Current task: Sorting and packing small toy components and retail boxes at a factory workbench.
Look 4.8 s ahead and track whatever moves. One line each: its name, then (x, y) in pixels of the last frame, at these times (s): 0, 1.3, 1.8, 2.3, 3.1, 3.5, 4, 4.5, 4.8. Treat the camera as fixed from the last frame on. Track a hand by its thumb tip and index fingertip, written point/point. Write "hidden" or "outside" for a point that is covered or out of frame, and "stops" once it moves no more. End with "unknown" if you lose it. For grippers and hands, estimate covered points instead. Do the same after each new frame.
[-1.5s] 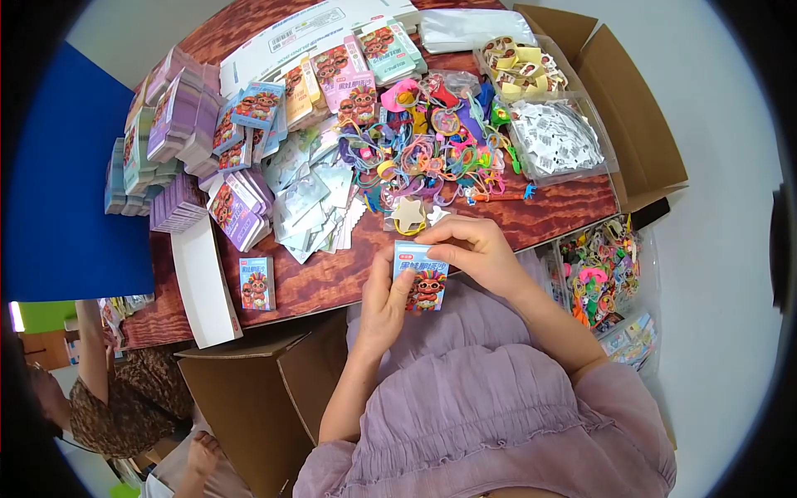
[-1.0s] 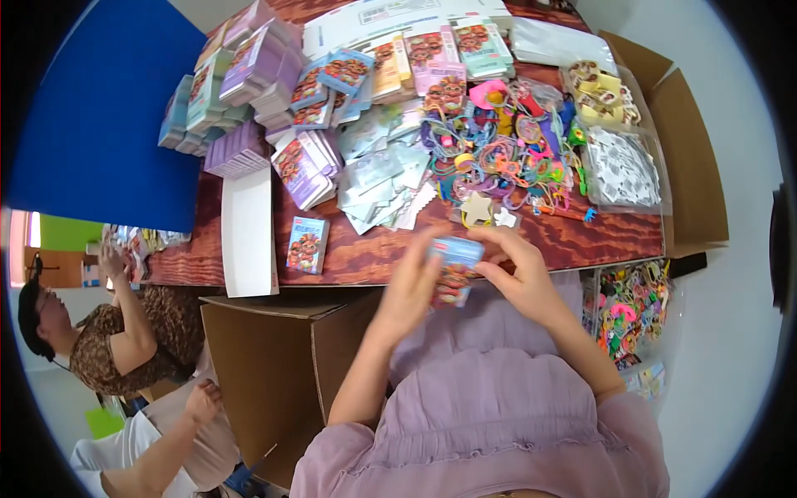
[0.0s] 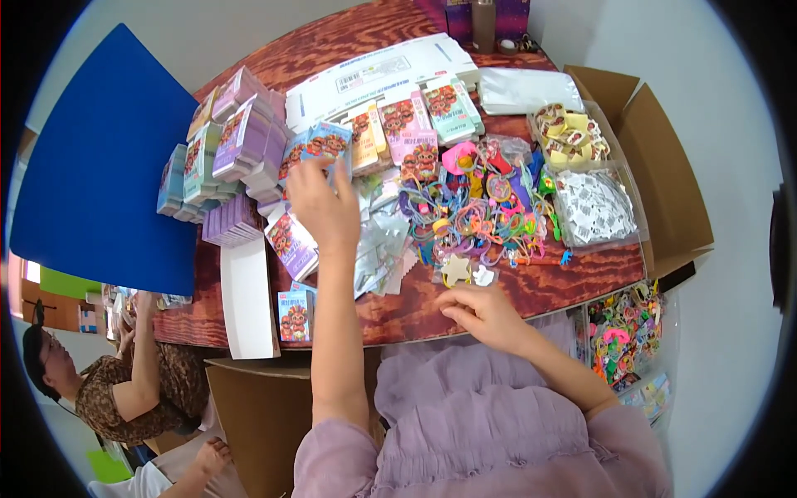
blue cartoon retail box: (327, 146) (360, 304) (367, 303) (414, 301) (447, 295) (433, 291) (401, 290) (400, 283) (410, 282)
pale printed sachet: hidden hidden (408, 250) (465, 276) (466, 271) hidden hidden hidden hidden
left hand: (347, 169)/(321, 160) (377, 317)/(340, 289) (382, 318)/(346, 284) (415, 327)/(404, 276) (440, 318)/(430, 270) (430, 314)/(417, 268) (410, 308)/(386, 265) (409, 304)/(383, 259) (413, 298)/(392, 255)
right hand: (447, 312)/(443, 305) (351, 246)/(368, 214) (428, 237)/(426, 239) (496, 266)/(474, 262) (463, 282)/(470, 264) (462, 244)/(468, 229) (515, 193)/(500, 180) (436, 227)/(439, 219) (461, 230)/(454, 225)

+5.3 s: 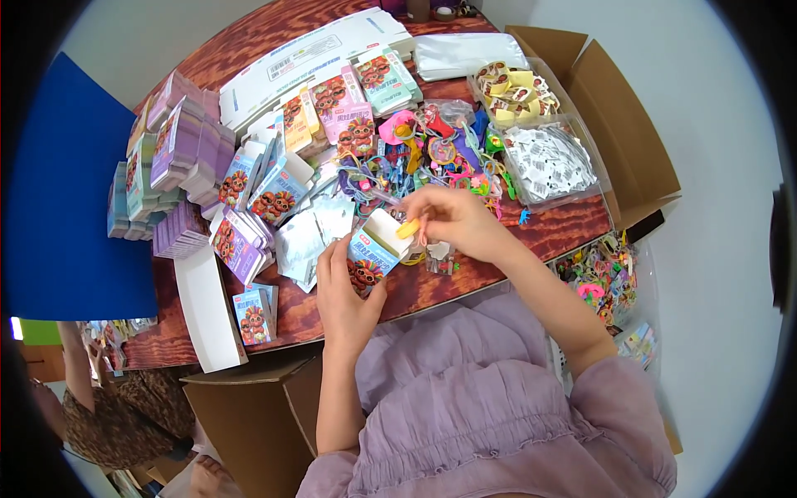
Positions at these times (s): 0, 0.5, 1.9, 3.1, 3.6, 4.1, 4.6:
blue cartoon retail box: (370, 261) (374, 266) (389, 267) (428, 264) (419, 266) stops
pink hair tie with yellow charm: (411, 229) (456, 196) (409, 242) hidden hidden hidden hidden
left hand: (376, 279)/(347, 237) (378, 285)/(350, 239) (395, 286)/(367, 241) (434, 288)/(415, 235) (426, 288)/(405, 237) stops
right hand: (416, 228)/(411, 224) (466, 187)/(446, 185) (413, 260)/(396, 226) (555, 140)/(556, 134) (506, 145)/(513, 144) (545, 142)/(541, 139) (554, 154)/(550, 146)

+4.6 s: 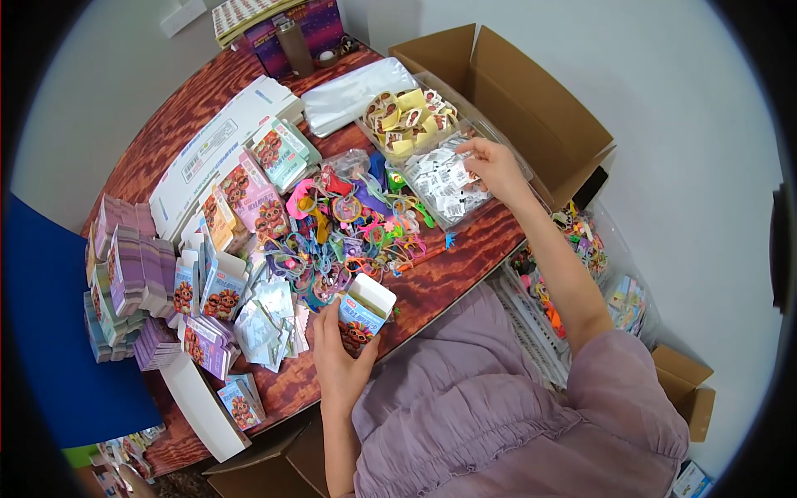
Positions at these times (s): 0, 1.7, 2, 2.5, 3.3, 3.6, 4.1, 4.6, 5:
blue cartoon retail box: (359, 322) (369, 309) (343, 324) (366, 329) (372, 338) (369, 351) (232, 408) stops
blue cartoon retail box: (223, 294) (223, 294) (223, 294) (223, 294) (223, 294) (223, 294) (223, 294) (224, 287) (310, 321)
small white paper label: (464, 158) (377, 279) hidden hidden hidden hidden hidden hidden hidden
left hand: (374, 338)/(336, 301) (380, 326)/(345, 289) (369, 325)/(317, 308) (366, 338)/(330, 308) (368, 348)/(330, 309) (365, 357)/(346, 326) (228, 405)/(210, 399) (232, 298)/(212, 275) (325, 332)/(276, 307)
right hand: (464, 164)/(458, 157) (380, 287)/(372, 277) (363, 300)/(343, 282) (371, 294)/(362, 286) (375, 314)/(367, 309) (379, 331)/(354, 324) (356, 328)/(337, 320) (339, 336)/(323, 325) (308, 298)/(310, 296)

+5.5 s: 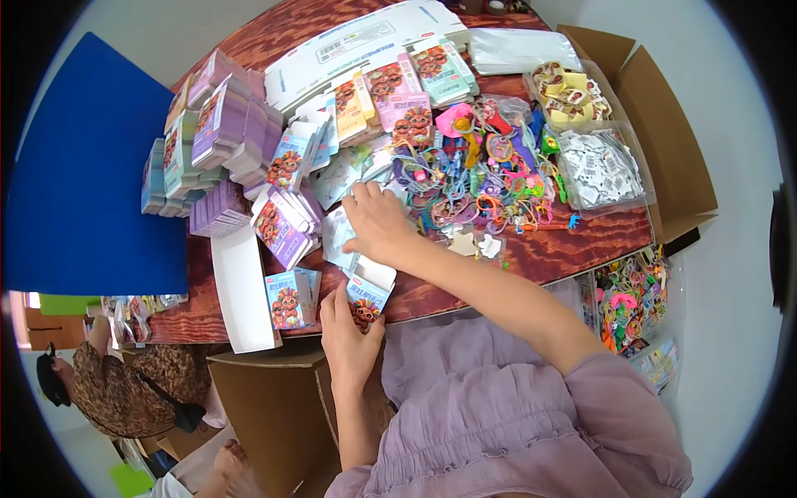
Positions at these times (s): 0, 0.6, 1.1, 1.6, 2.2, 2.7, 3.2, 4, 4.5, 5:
blue cartoon retail box: (366, 303) (378, 276) (381, 273) (398, 265) (392, 266) (388, 268) (400, 267) (417, 277) (406, 273) (415, 267)
pale printed sachet: hidden (422, 244) (392, 244) hidden hidden hidden hidden hidden hidden hidden
purple charm hair tie: hidden hidden hidden hidden (499, 180) (517, 162) (528, 163) (466, 203) (483, 189) (483, 189)
left hand: (378, 319)/(343, 283) (384, 296)/(358, 255) (392, 289)/(361, 249) (407, 283)/(377, 238) unknown
right hand: (348, 232)/(355, 202) (423, 243)/(421, 231) (409, 251)/(397, 226) (496, 153)/(499, 139) (486, 190)/(499, 177) (503, 171)/(504, 170) (521, 145)/(507, 150) (451, 214)/(448, 216) (533, 162)/(536, 160) (536, 131)/(542, 134)

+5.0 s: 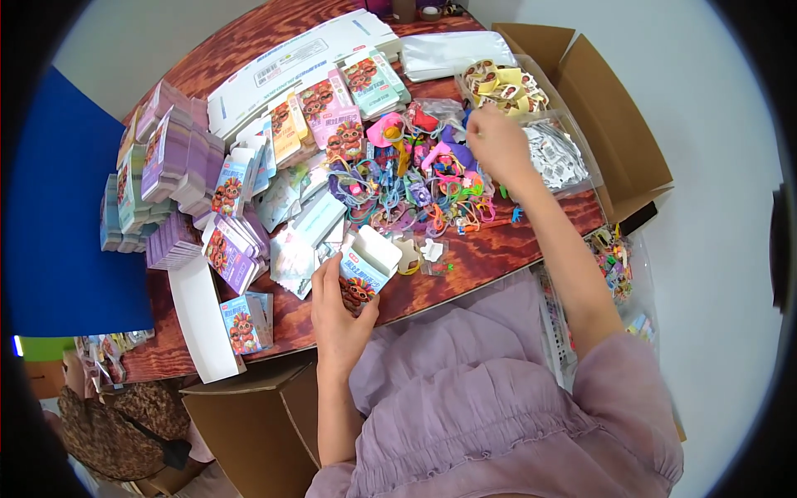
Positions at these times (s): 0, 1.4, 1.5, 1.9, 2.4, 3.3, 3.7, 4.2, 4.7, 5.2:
blue cartoon retail box: (360, 279) hidden hidden (378, 262) (403, 265) (407, 263) (403, 270) (386, 264) (416, 279) (412, 280)
round pink trinket: (456, 133) (379, 240) (376, 236) hidden hidden hidden hidden hidden hidden hidden
small white paper label: hidden hidden hidden hidden hidden (541, 164) (409, 241) hidden hidden hidden
right hand: (470, 130)/(477, 132) (380, 245)/(359, 217) (384, 245)/(366, 216) (381, 274)/(367, 232) (529, 146)/(531, 141) (535, 147)/(534, 154) (410, 246)/(408, 228) (413, 257)/(414, 236) (430, 240)/(419, 230) (413, 262)/(410, 252)

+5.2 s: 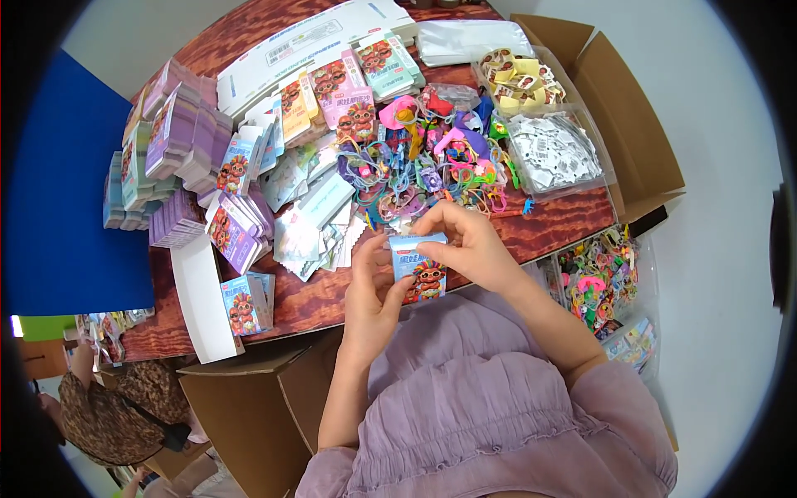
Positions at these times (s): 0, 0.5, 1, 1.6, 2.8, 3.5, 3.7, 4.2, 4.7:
blue cartoon retail box: (420, 268) (415, 279) (412, 289) (242, 304) stops
blue cartoon retail box: (235, 167) (235, 167) (235, 167) (235, 167) (251, 156) (336, 251) (364, 261) (362, 267) (366, 272)
light blue sachet: (326, 198) (326, 198) (326, 198) (326, 198) (323, 203) (418, 217) (420, 218) (399, 222) (388, 243)
left hand: (408, 281)/(383, 235) (404, 288)/(377, 236) (405, 292)/(398, 250) (231, 299)/(206, 285) (266, 175)/(230, 158) (344, 268)/(311, 236) (371, 283)/(342, 247) (375, 288)/(341, 250) (377, 293)/(342, 252)
right hand: (421, 249)/(419, 239) (424, 250)/(420, 247) (428, 264)/(410, 258) (404, 267)/(391, 257) (350, 204)/(339, 192) (430, 175)/(420, 178) (426, 189)/(420, 166) (420, 209)/(423, 208) (384, 251)/(392, 236)

